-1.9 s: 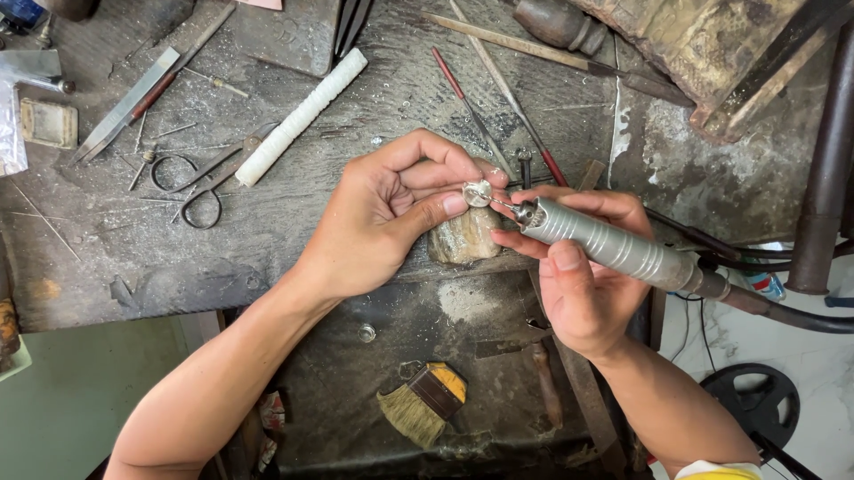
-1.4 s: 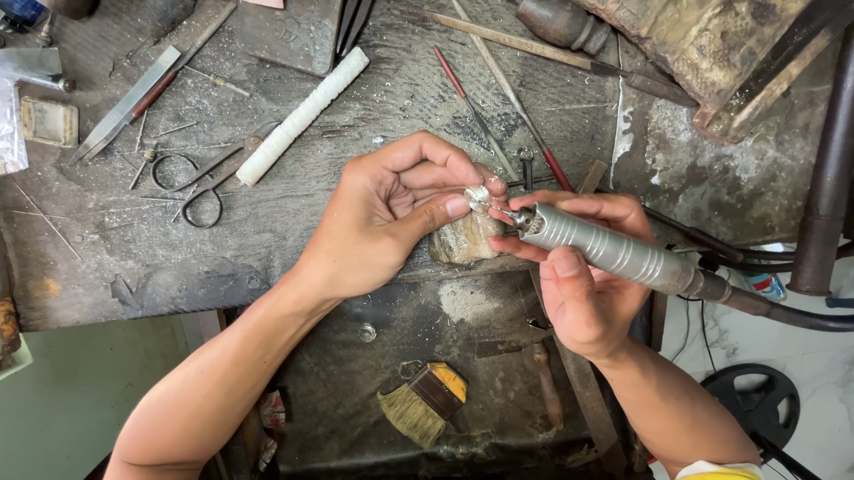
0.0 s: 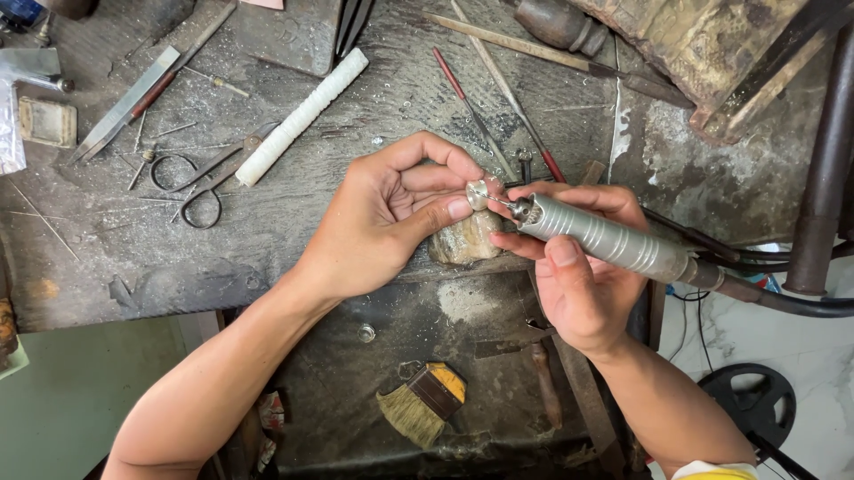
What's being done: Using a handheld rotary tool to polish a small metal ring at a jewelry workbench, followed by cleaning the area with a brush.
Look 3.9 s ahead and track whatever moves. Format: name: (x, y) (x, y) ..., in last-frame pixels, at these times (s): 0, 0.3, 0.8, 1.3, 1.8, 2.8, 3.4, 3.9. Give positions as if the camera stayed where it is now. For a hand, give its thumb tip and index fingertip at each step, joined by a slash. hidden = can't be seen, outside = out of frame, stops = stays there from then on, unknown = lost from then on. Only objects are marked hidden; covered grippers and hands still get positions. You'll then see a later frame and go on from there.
silver rotary tool handpiece: (607, 240) (623, 241) (625, 262) (623, 260) (606, 286) (604, 285) (605, 284) (604, 277)
left hand: (473, 203)/(475, 184) (477, 217)/(471, 181) (472, 216)/(466, 182) (466, 204)/(468, 186) (473, 209)/(478, 185) (456, 211)/(455, 221) (458, 212)/(451, 222) (469, 219)/(455, 224)
right hand: (556, 242)/(565, 204) (569, 239)/(581, 201) (560, 249)/(591, 222) (554, 247)/(582, 216) (544, 272)/(578, 238) (533, 261)/(573, 230) (524, 260)/(557, 226) (524, 256)/(559, 224)

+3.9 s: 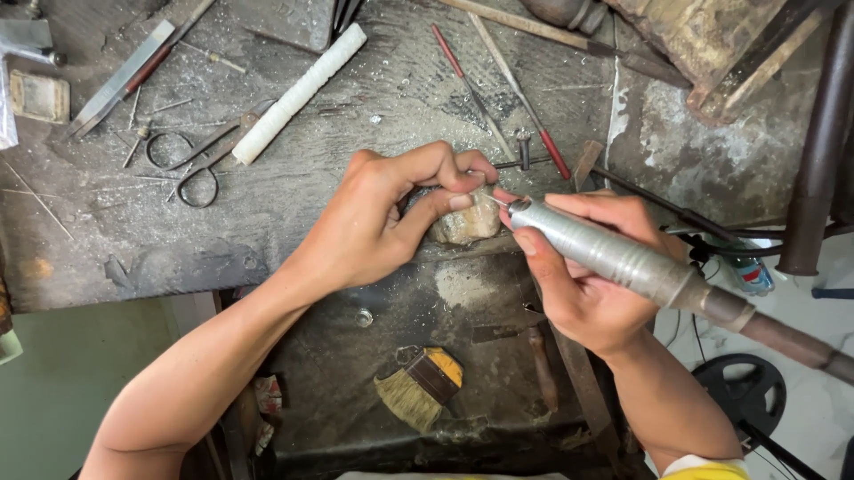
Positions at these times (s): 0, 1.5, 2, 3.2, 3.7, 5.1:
small silver ring: (476, 185) (473, 182) (476, 182) (473, 184) (468, 162) (470, 164)
left hand: (470, 195)/(456, 200) (461, 187)/(447, 198) (463, 191)/(453, 197) (469, 190)/(476, 173) (465, 181)/(473, 145) (457, 171)/(461, 150)
right hand: (524, 233)/(559, 201) (523, 234)/(555, 203) (531, 233)/(566, 204) (543, 238)/(573, 204) (528, 236)/(553, 204) (534, 221)/(566, 180)

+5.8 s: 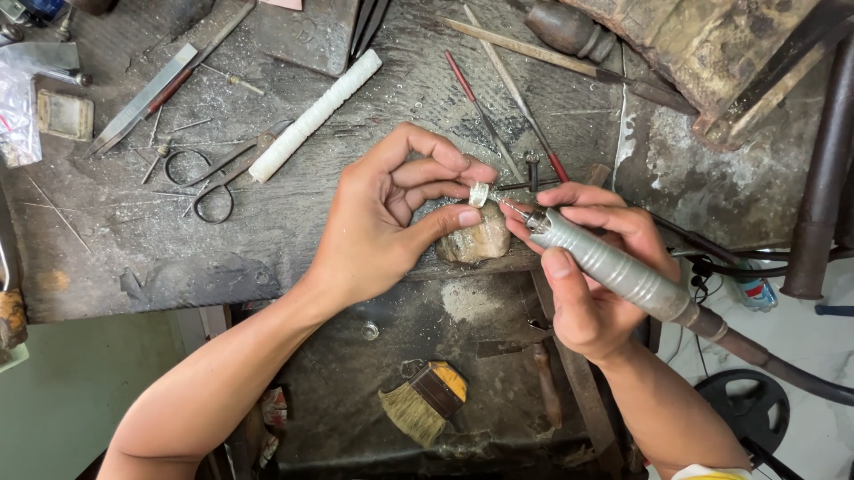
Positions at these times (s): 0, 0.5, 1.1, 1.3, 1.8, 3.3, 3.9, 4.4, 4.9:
small silver ring: (479, 195) (478, 202) (485, 207) (480, 210) (488, 210) (487, 213) (479, 190) (474, 186) (473, 185)
silver rotary tool handpiece: (614, 267) (626, 258) (628, 259) (618, 272) (616, 268) (612, 278) (608, 277) (595, 262) (591, 263)
left hand: (477, 215)/(455, 174) (480, 224)/(467, 178) (482, 222)/(489, 195) (475, 219)/(485, 205) (476, 212)/(461, 219) (469, 212)/(459, 220) (474, 202)/(492, 178) (469, 191)/(474, 175) (465, 184)/(464, 175)
right hand: (554, 250)/(568, 217) (563, 244)/(600, 215) (572, 249)/(593, 216) (562, 260)/(590, 230) (558, 252)/(585, 225) (538, 253)/(568, 227) (548, 268)/(576, 223) (539, 252)/(563, 211) (537, 253)/(563, 210)

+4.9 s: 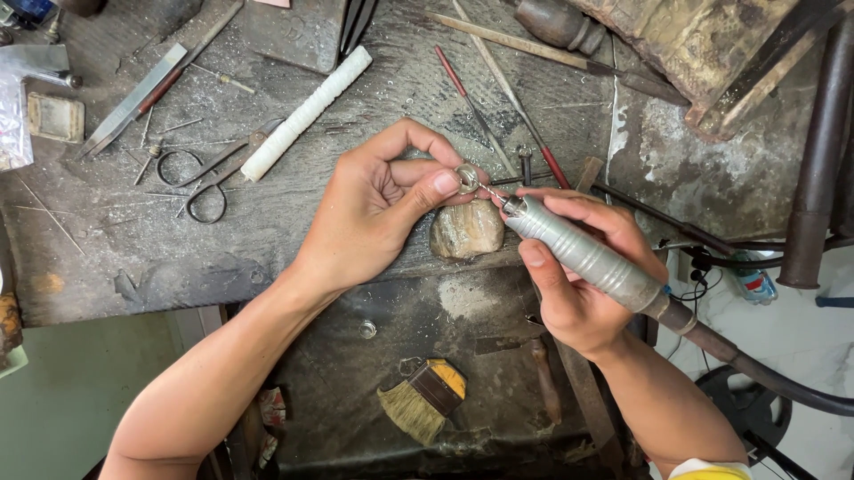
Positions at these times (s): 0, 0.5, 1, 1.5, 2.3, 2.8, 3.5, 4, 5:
small silver ring: (466, 179) (472, 181) (472, 183) (473, 186) (480, 201) (481, 200) (481, 201) (482, 202) (464, 175)
silver rotary tool handpiece: (584, 255) (596, 262) (601, 260) (602, 259) (609, 270) (605, 276) (601, 277) (606, 278) (591, 261)
left hand: (457, 178)/(456, 169) (470, 201)/(471, 160) (475, 207)/(468, 159) (473, 208)/(470, 163) (467, 215)/(477, 206) (458, 208)/(463, 213) (459, 206)/(459, 213) (465, 211)/(454, 217) (456, 178)/(460, 162)
right hand: (531, 246)/(557, 203) (539, 251)/(565, 209) (544, 249)/(562, 211) (546, 249)/(569, 212) (552, 256)/(573, 224) (528, 256)/(561, 222) (515, 247)/(548, 218) (530, 251)/(561, 221) (529, 250)/(554, 209)

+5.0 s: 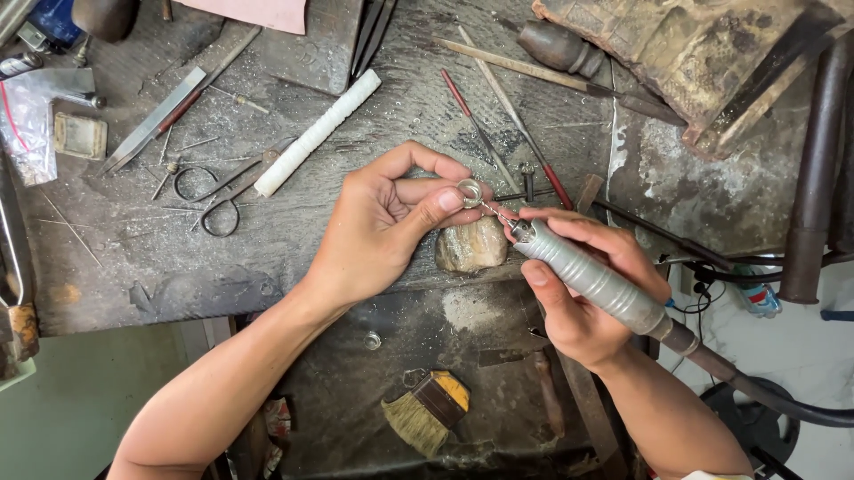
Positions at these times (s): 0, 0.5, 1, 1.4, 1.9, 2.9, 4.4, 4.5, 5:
small silver ring: (468, 193) (472, 197) (470, 196) (469, 197) (473, 199) (475, 212) (466, 213) (465, 209) (458, 223)
silver rotary tool handpiece: (591, 277) (592, 278) (592, 279) (592, 280) (607, 268) (623, 231) (716, 74) stops
long red-handled file: (515, 117) (515, 117) (515, 117) (515, 117) (515, 117) (515, 117) (525, 132) (530, 134) (544, 293)
left hand: (460, 196)/(464, 181) (464, 202)/(470, 185) (459, 197)/(462, 185) (458, 192)/(467, 185) (476, 224)/(469, 167) (479, 231)/(465, 164) (471, 228)/(458, 167) (471, 225)/(456, 165) (467, 232)/(453, 184)
right hand: (530, 266)/(555, 226) (529, 268)/(556, 225) (530, 269)/(555, 221) (527, 269)/(552, 221) (546, 254)/(565, 218) (583, 239)/(570, 212) (564, 203)/(564, 172) (564, 210)/(558, 185) (554, 342)/(553, 320)

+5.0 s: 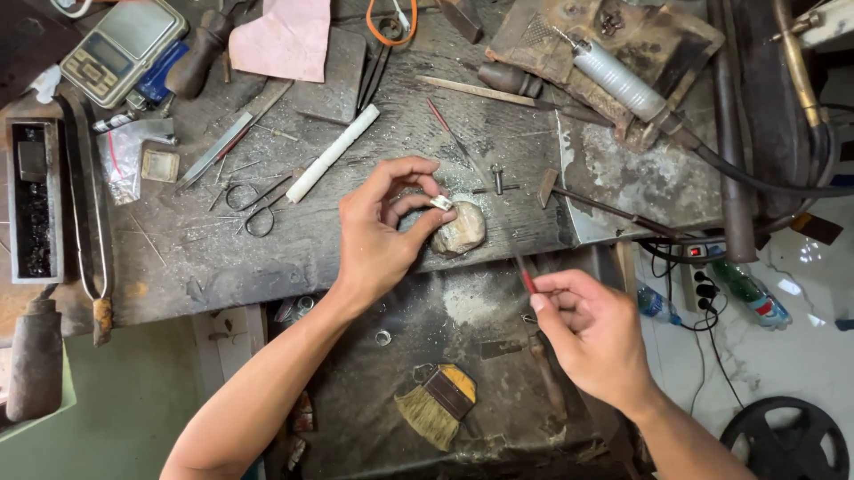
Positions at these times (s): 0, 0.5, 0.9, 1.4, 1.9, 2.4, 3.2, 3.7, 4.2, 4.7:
small silver ring: (442, 203) (439, 198) (438, 197) (440, 194) (440, 195) (440, 196) (439, 185) (442, 185) (438, 191) (434, 181)
long red-handled file: (520, 264) (416, 314) (259, 213) (297, 191) stops
small hammer: (617, 211) (617, 211) (617, 211) (617, 211) (617, 211) (617, 211) (603, 171) (576, 124) outside outside
left hand: (451, 212)/(435, 171) (456, 213)/(435, 171) (458, 208)/(435, 170) (455, 210)/(435, 174) (454, 209)/(433, 168) (454, 210)/(434, 169) (438, 197)/(426, 155) (445, 198)/(432, 155) (445, 207)/(434, 167) (436, 195)/(424, 155)
right hand: (534, 306)/(533, 289) (421, 360)/(426, 360) (262, 276)/(259, 277) (349, 418)/(335, 381) (338, 273)/(341, 271) (381, 190)/(386, 223) (582, 171)/(576, 164) (548, 139)/(527, 123) outside (486, 177)/(477, 159)

